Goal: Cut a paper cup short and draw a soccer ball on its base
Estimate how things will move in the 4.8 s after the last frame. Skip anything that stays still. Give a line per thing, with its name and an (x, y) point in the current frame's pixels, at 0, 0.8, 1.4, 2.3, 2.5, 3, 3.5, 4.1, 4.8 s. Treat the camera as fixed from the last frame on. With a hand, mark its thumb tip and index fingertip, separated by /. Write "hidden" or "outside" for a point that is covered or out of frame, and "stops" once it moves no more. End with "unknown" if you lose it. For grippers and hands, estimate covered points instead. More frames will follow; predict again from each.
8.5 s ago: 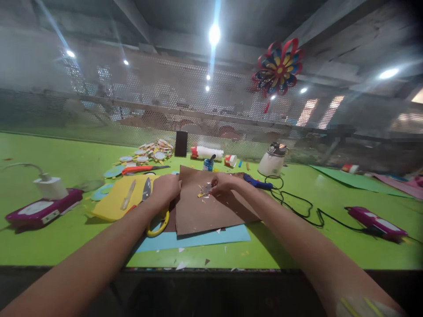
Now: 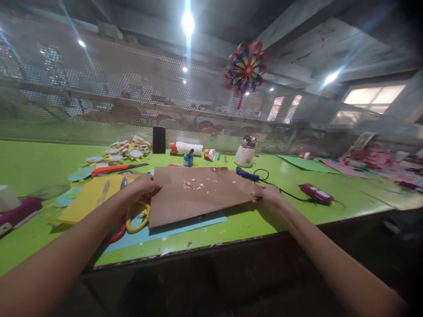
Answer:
red and yellow scissors: (128, 206) (128, 206) (128, 206) (128, 206) (128, 206) (128, 206) (128, 206) (119, 202) (105, 193)
light brown paper sheet: (197, 193) (212, 236) (252, 249) (318, 264) (257, 228) (205, 194) (209, 191) (204, 192) (191, 192)
left hand: (163, 187)/(159, 185) (174, 184)/(167, 194) (212, 190)/(203, 196) (250, 248)/(262, 252) (206, 178)/(204, 177) (169, 167)/(166, 165) (130, 200)/(126, 194) (118, 231)/(122, 234) (104, 207)/(94, 214)
right hand: (249, 183)/(248, 184) (286, 240)/(286, 226) (324, 269)/(320, 253) (358, 248)/(346, 243) (328, 241)/(326, 235) (256, 190)/(258, 189) (254, 192)/(258, 188) (251, 192)/(256, 189) (240, 178)/(239, 182)

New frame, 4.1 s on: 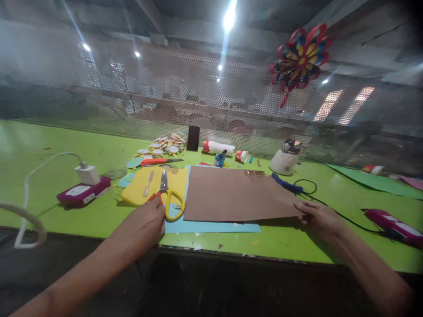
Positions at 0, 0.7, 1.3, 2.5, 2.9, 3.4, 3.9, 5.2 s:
red and yellow scissors: (163, 192) (155, 183) (170, 187) (177, 187) (177, 186) (174, 186) (173, 188) (174, 190)
light brown paper sheet: (237, 195) (223, 193) (222, 200) stops
blue glue gun: (286, 184) (286, 184) (286, 184) (280, 181) (281, 176) (247, 175) (249, 179) (253, 179)
left hand: (160, 216)/(162, 219) (152, 194)/(145, 199) (171, 206)/(164, 212) (181, 214)/(175, 218) (182, 211)/(176, 215) (181, 211)/(177, 216) (181, 211)/(177, 215) (182, 216)/(188, 217)
right hand: (291, 206)/(298, 204) (278, 187)/(277, 191) (270, 207)/(269, 210) (279, 183)/(280, 178) (281, 179)/(281, 174) (250, 177)/(249, 173) (251, 179)/(250, 174) (229, 195)/(225, 199)

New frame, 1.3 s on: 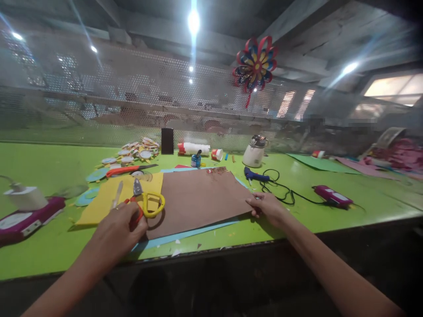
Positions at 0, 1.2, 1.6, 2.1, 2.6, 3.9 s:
red and yellow scissors: (139, 197) (148, 195) (148, 193) (144, 195) (142, 197) (144, 199)
blue glue gun: (255, 176) (251, 174) (251, 169) (223, 172) (224, 176) (227, 175)
left hand: (143, 217)/(136, 225) (157, 223)/(151, 228) (158, 220)/(152, 225) (157, 220)/(152, 226) (156, 220)/(152, 225) (158, 225)/(165, 225)
right hand: (244, 199)/(244, 201) (251, 176)/(252, 171) (252, 172)/(251, 168) (226, 174)/(225, 170) (226, 175)/(225, 171) (205, 195)/(203, 199)

